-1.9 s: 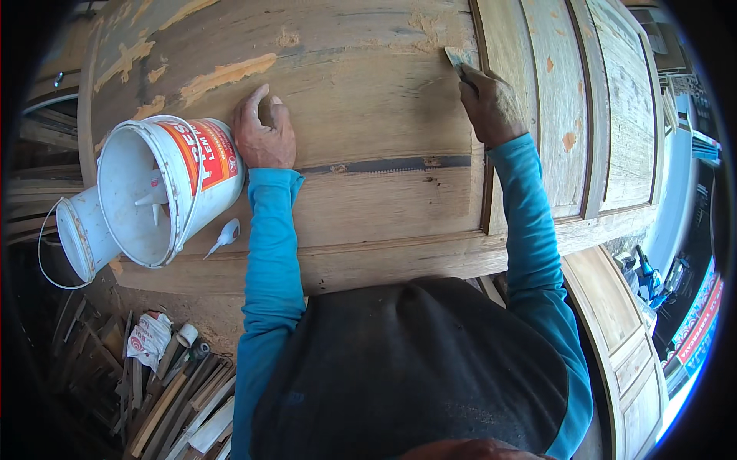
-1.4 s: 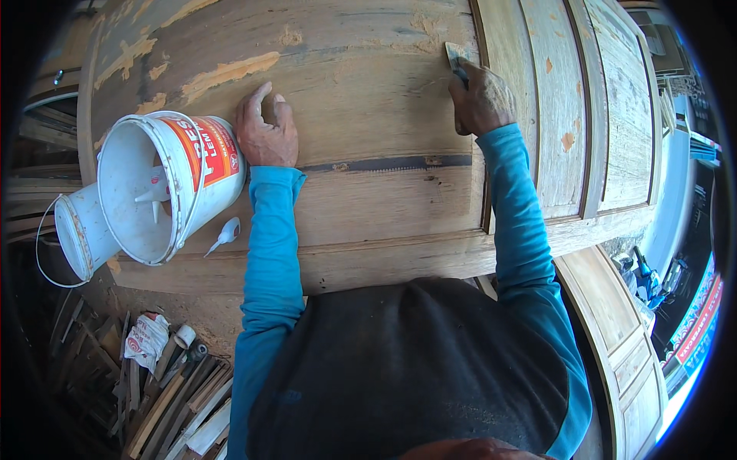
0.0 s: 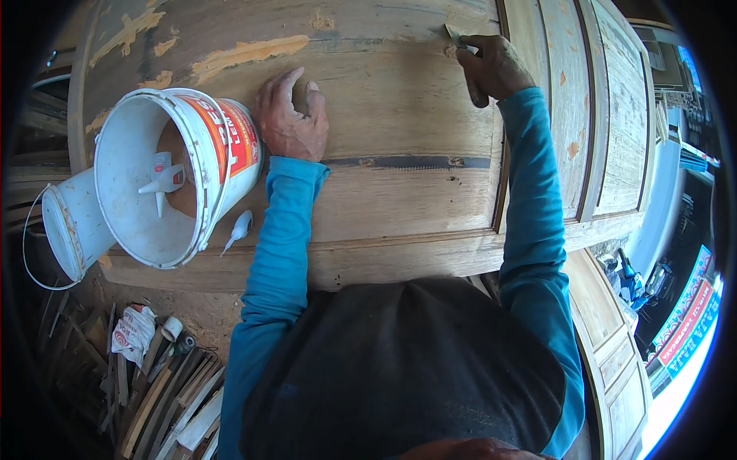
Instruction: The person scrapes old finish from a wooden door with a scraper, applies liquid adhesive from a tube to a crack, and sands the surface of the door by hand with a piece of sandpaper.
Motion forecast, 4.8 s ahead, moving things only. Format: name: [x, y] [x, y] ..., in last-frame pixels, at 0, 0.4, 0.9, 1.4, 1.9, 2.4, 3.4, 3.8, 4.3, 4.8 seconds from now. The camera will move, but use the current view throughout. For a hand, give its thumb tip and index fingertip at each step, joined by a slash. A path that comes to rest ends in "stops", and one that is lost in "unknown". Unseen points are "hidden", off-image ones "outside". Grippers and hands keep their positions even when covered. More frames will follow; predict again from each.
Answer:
metal scraper with dark handle: [464, 48] [443, 79] [411, 58] [436, 80] [464, 71] [414, 71] [426, 48] [448, 55] [467, 56] [454, 40]
left hand: [312, 89]/[301, 71] [312, 88]/[301, 71] [312, 88]/[300, 71] [308, 88]/[298, 72] [304, 88]/[294, 74] [296, 87]/[290, 75] [296, 83]/[290, 73] [300, 73]/[293, 66] [305, 90]/[297, 83] [293, 84]/[287, 73]
right hand: [460, 54]/[460, 61] [434, 86]/[443, 68] [411, 79]/[416, 65] [436, 90]/[437, 75] [461, 81]/[461, 64] [419, 87]/[415, 64] [448, 53]/[425, 40] [469, 57]/[450, 47] [486, 56]/[470, 51] [481, 41]/[458, 32]

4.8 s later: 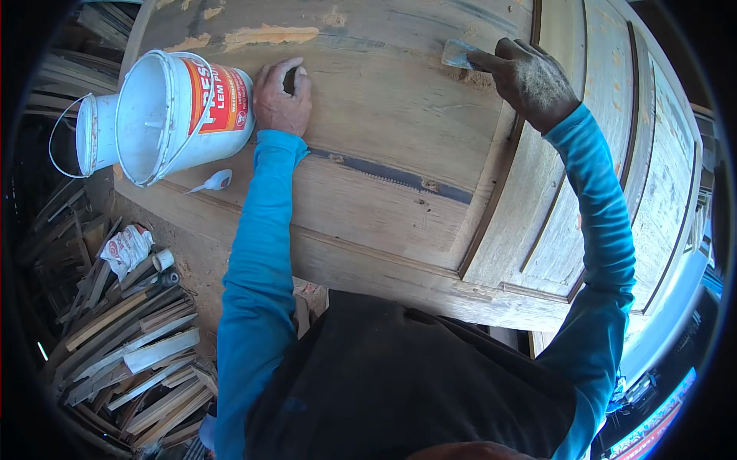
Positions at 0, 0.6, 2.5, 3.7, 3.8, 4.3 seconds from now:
metal scraper with dark handle: [470, 60] [482, 82] [492, 130] [476, 150] [482, 131] [487, 107]
left hand: [299, 71]/[296, 61] [298, 73]/[295, 63] [291, 70]/[286, 60] [451, 71]/[459, 39] [461, 71]/[471, 44] [466, 77]/[491, 62]
right hand: [501, 67]/[476, 52] [508, 93]/[483, 78] [488, 159]/[485, 125] [466, 167]/[474, 149] [471, 145]/[480, 128] [479, 127]/[485, 107]

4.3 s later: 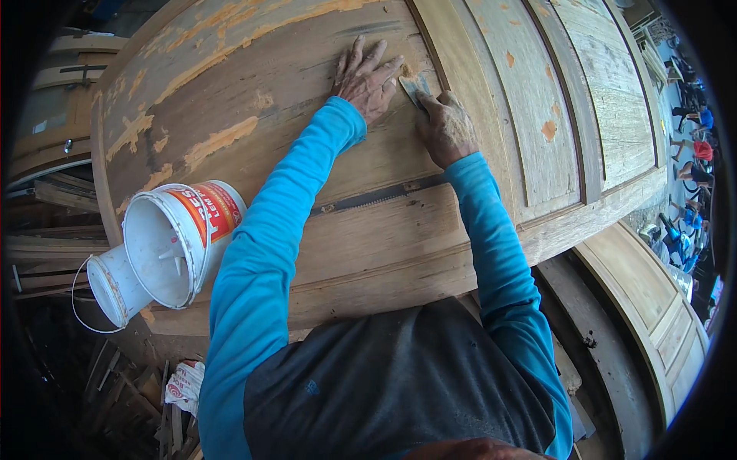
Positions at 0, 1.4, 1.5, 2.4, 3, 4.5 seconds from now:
metal scraper with dark handle: [419, 97] [208, 186] [287, 144] [399, 60] [448, 48] [423, 44]
left hand: [390, 84]/[400, 59] [367, 219]/[362, 203] [350, 222]/[345, 207] [319, 212]/[315, 206] stops
right hand: [422, 116]/[418, 97] [249, 193]/[218, 183] [317, 171]/[293, 150] [422, 54]/[400, 57] [474, 48]/[453, 45] [454, 43]/[431, 40]

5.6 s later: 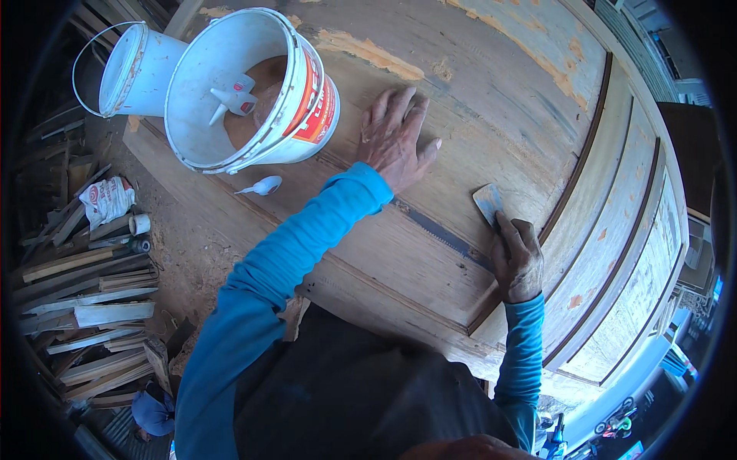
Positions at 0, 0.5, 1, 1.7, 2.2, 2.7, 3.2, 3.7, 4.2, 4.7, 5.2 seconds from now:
metal scraper with dark handle: [494, 213] [500, 211] [501, 196] [468, 89] [468, 176] [455, 191] [472, 105] [464, 81] [458, 98] [457, 120] [444, 118]
left hand: [433, 141]/[425, 100] [442, 130]/[433, 93] [435, 125]/[431, 99] [435, 120]/[430, 82] [440, 115]/[444, 76] [436, 107]/[441, 73] [422, 132]/[416, 86] [422, 137]/[419, 113] [423, 135]/[420, 112] [421, 132]/[418, 109] [417, 128]/[418, 109]
right hand: [501, 240]/[501, 214] [493, 234]/[506, 211] [494, 221]/[505, 192] [472, 107]/[475, 86] [461, 200]/[472, 171] [449, 215]/[461, 187] [470, 129]/[474, 104] [458, 98]/[461, 86] [455, 106]/[458, 89] [449, 119]/[449, 101] [440, 123]/[446, 98]

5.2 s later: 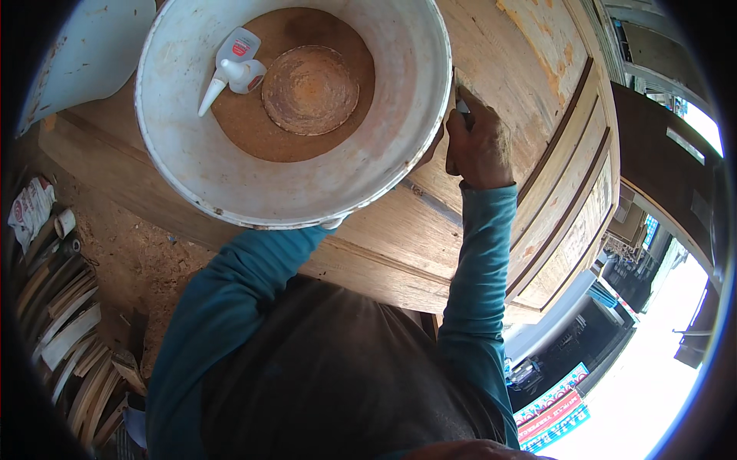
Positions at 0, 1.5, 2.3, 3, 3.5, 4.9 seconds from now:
metal scraper with dark handle: [462, 106] [449, 114] [450, 106] [453, 95] [443, 103] [499, 120]
left hand: [441, 115]/[446, 97] [434, 132]/[430, 68] [436, 120]/[429, 75] [432, 119]/[422, 74] [429, 113]/[426, 74] [427, 111]/[426, 76]
right hand: [459, 111]/[465, 84] [424, 105]/[437, 88] [434, 111]/[441, 102] [443, 113]/[444, 110] [434, 114]/[442, 100] [509, 135]/[505, 122]

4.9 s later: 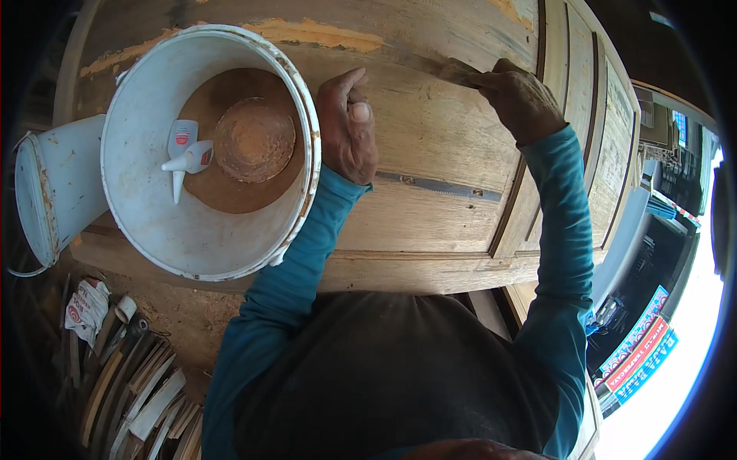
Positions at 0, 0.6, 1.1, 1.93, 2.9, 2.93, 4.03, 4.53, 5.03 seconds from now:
metal scraper with dark handle: [463, 75] [445, 102] [526, 167] [528, 180] [522, 190] [523, 190] [526, 188] [527, 178] [530, 106]
left hand: [359, 110]/[358, 71] [361, 102]/[361, 72] [367, 96]/[363, 79] [354, 99]/[345, 84] [342, 96]/[330, 81] [341, 96]/[330, 81] [346, 95]/[335, 79] [354, 88]/[342, 74] [378, 88]/[363, 73]
right hand: [480, 86]/[470, 74] [463, 118]/[456, 107] [526, 176]/[535, 161] [524, 190]/[531, 181] [519, 198]/[525, 187] [519, 198]/[526, 188] [522, 197]/[526, 186] [520, 190]/[532, 178] [538, 128]/[535, 109]

